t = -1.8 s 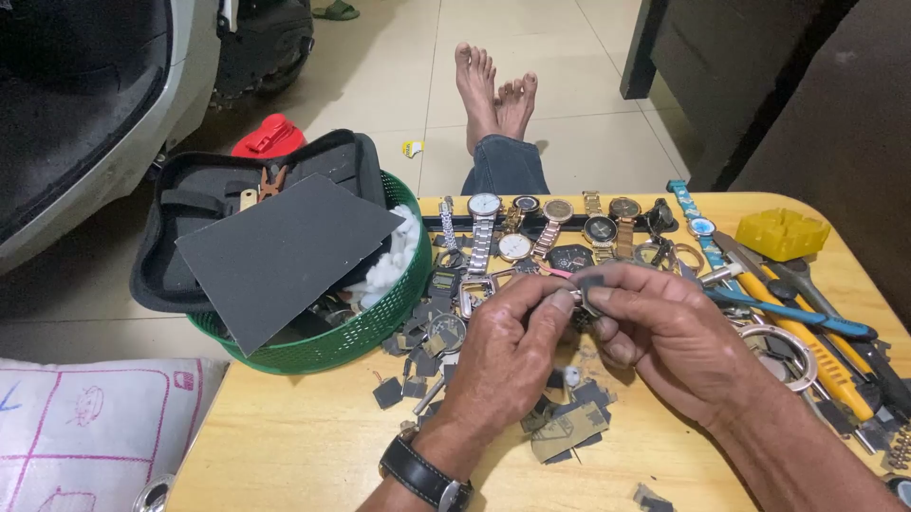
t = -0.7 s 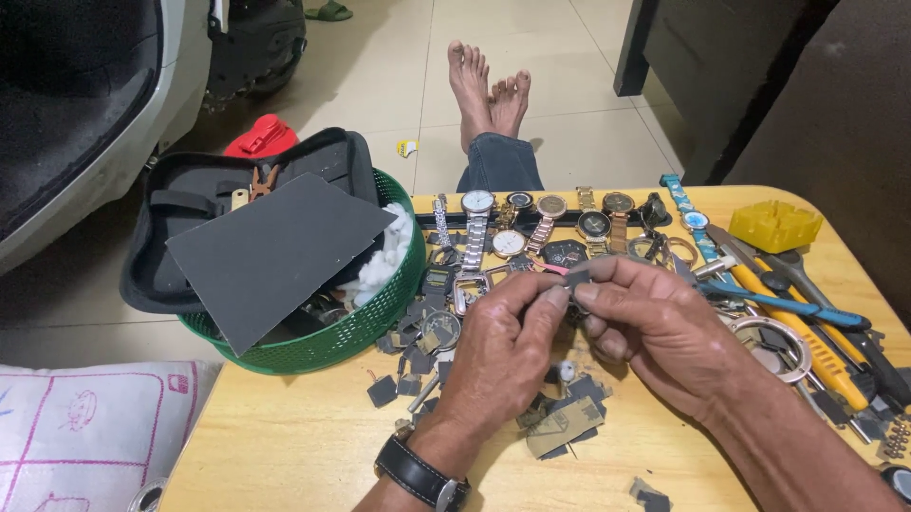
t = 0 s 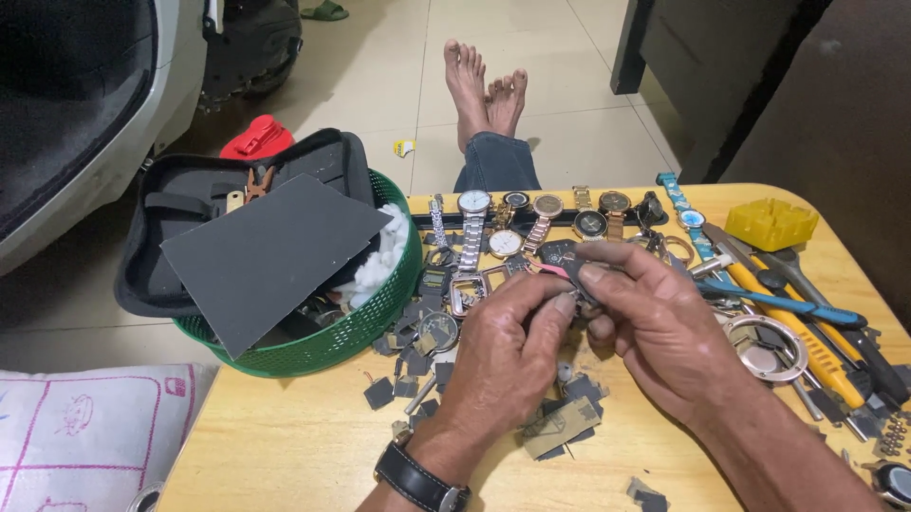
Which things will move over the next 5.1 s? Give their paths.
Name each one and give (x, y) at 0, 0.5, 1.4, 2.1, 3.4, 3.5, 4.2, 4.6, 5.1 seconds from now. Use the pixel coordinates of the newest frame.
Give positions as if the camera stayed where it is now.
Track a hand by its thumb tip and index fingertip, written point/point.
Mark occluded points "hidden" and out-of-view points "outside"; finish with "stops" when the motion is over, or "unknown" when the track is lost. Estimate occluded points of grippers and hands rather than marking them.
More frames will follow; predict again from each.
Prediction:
metal watch case ring: (581, 302) (581, 299) (565, 290) (567, 297) (564, 309) (560, 310) (562, 311) (568, 303) (562, 297)
small piece of dark sandpaper: (576, 273) (578, 275) (578, 276) (572, 281) (570, 286) (569, 288) (564, 288) (575, 284) (565, 290)
left hand: (564, 305)/(580, 303) (564, 304)/(576, 300) (550, 293)/(564, 270) (555, 296)/(560, 297) (550, 300)/(551, 328) (548, 296)/(547, 330) (553, 303)/(553, 311) (557, 306)/(556, 287) (551, 306)/(554, 303)
right hand: (596, 277)/(580, 249) (595, 276)/(582, 255) (592, 283)/(580, 272) (594, 279)/(582, 256) (579, 302)/(572, 282) (582, 302)/(575, 284) (577, 294)/(565, 294) (596, 279)/(570, 259) (579, 291)/(569, 268)

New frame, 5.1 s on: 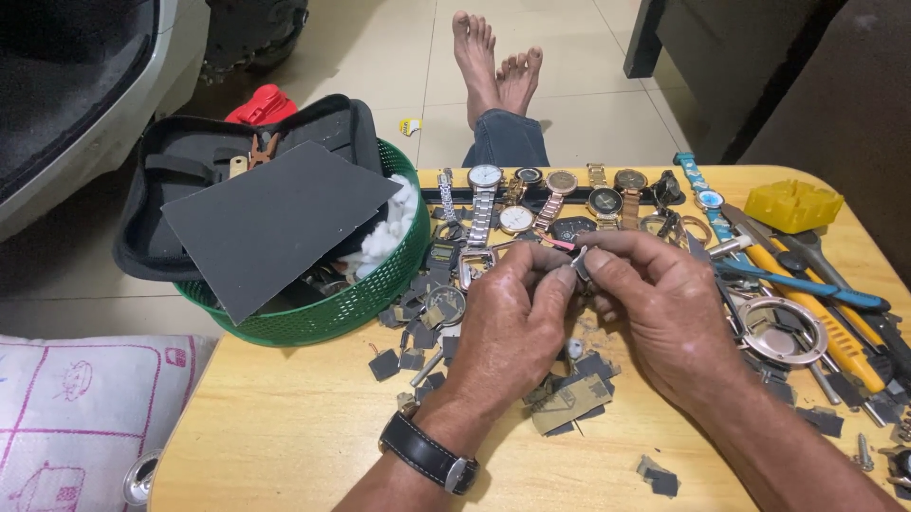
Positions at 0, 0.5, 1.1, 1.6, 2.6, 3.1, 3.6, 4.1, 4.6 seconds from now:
left hand: (568, 279)/(570, 276) (574, 282)/(577, 279) (565, 277)/(574, 268) (565, 274)/(575, 274) (560, 272)/(568, 279) (551, 271)/(567, 276) (556, 276)/(569, 289) stops
right hand: (596, 266)/(586, 243) (596, 263)/(591, 240) (603, 259)/(611, 228) (594, 268)/(601, 232) (587, 278)/(591, 249) (599, 265)/(597, 295) stops

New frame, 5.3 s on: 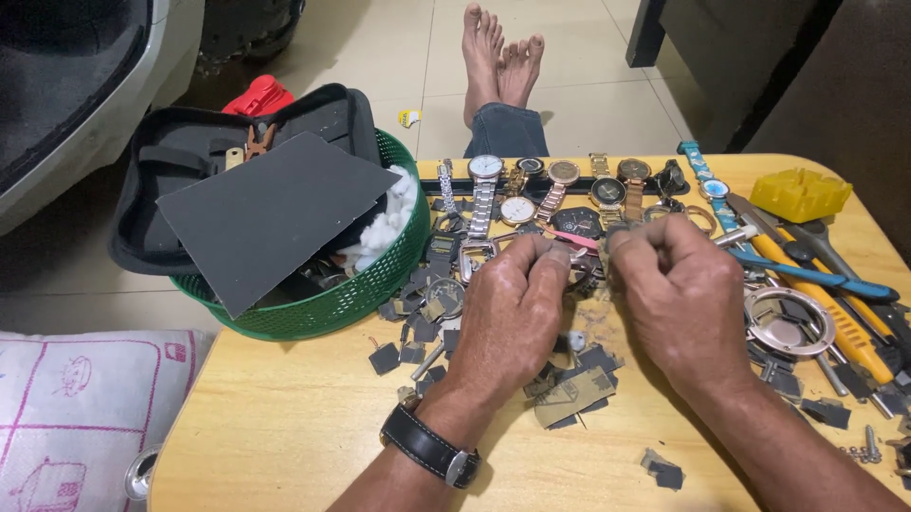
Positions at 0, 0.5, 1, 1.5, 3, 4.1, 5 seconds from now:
left hand: (559, 257)/(572, 277) (554, 261)/(581, 263) (573, 268)/(582, 269) (566, 265)/(581, 271) (569, 257)/(577, 281) (577, 265)/(578, 277) (574, 262)/(588, 273)
right hand: (621, 238)/(620, 265) (611, 250)/(600, 282) (607, 255)/(598, 284) (606, 257)/(596, 285) (621, 254)/(621, 269) (612, 263)/(603, 276) (611, 250)/(604, 274)

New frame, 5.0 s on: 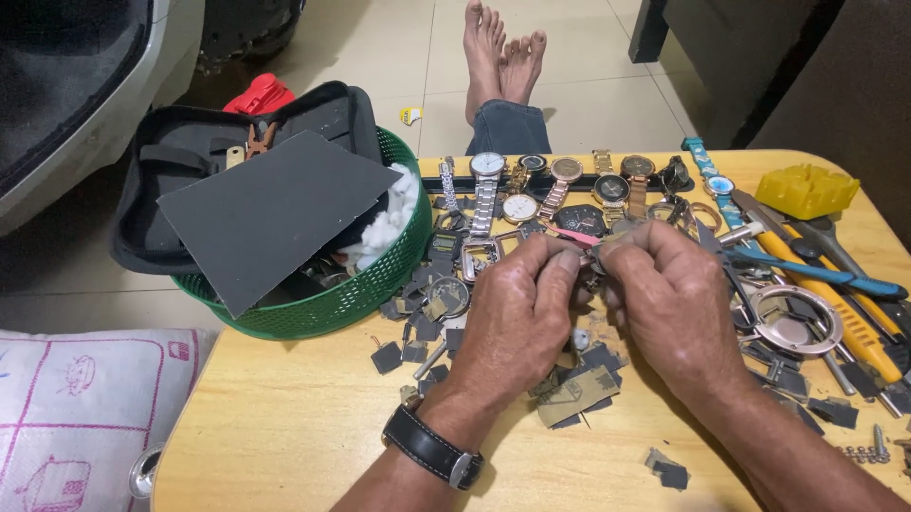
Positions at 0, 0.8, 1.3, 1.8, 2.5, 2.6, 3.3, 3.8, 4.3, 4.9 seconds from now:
left hand: (574, 261)/(588, 272) (576, 260)/(591, 267) (569, 259)/(594, 274) (569, 258)/(592, 276) (555, 266)/(586, 270) (552, 264)/(580, 269) (561, 242)/(576, 271) (551, 234)/(571, 248) (575, 264)/(579, 246) (568, 263)/(577, 248)
right hand: (611, 249)/(604, 273) (621, 239)/(617, 271) (615, 247)/(599, 271) (621, 240)/(612, 264) (621, 242)/(610, 267) (612, 248)/(600, 271) (616, 242)/(607, 265) (606, 254)/(586, 242) stops

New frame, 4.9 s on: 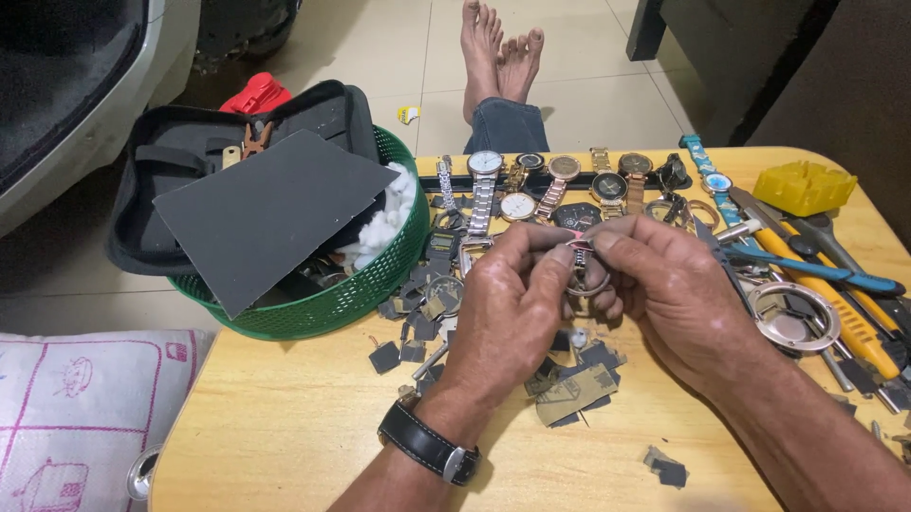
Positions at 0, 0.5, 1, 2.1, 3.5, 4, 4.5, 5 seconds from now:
metal watch case ring: (587, 270) (574, 265) (584, 271) (594, 271) (601, 273) (605, 270) (606, 283) (605, 281)
left hand: (565, 261)/(574, 245) (554, 255)/(556, 243) (565, 252)/(558, 229) (569, 263)/(576, 241) (578, 267)/(558, 217) (586, 271)/(594, 247) (580, 277)/(561, 200) (580, 277)/(566, 202)
right hand: (609, 243)/(589, 242) (606, 253)/(573, 231) (604, 247)/(575, 234) (607, 237)/(587, 255) (618, 243)/(598, 261) (618, 225)/(602, 259) (604, 251)/(588, 277) (606, 235)/(602, 277)

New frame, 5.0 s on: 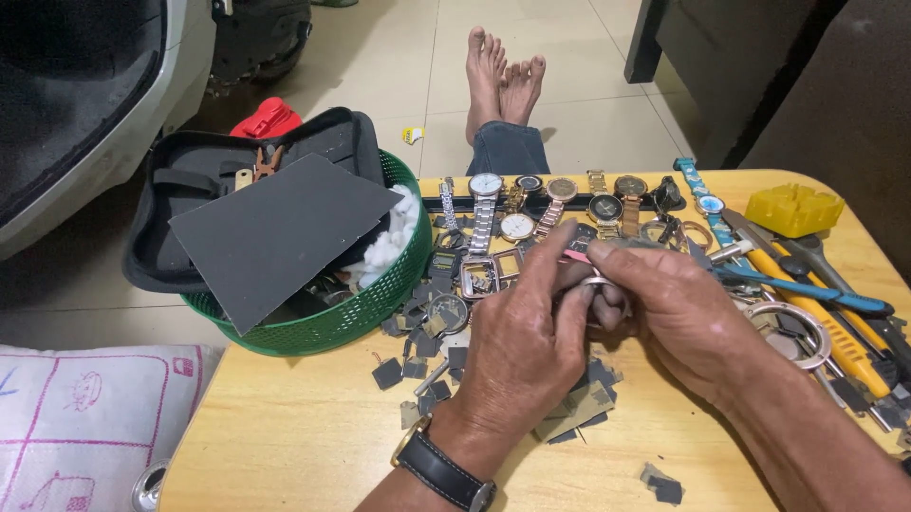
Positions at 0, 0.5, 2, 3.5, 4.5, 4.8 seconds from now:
metal watch case ring: (602, 299) (600, 300) (601, 291) (596, 281) (570, 279) (561, 279)
left hand: (578, 294)/(564, 222) (576, 293)/(556, 214) (595, 300)/(597, 270) (579, 293)/(590, 266) (573, 294)/(555, 245) (560, 293)/(549, 240)
right hand: (603, 252)/(600, 293) (604, 262)/(590, 289) (608, 261)/(612, 278) (622, 252)/(603, 227) (600, 275)/(582, 285) (593, 287)/(577, 295)

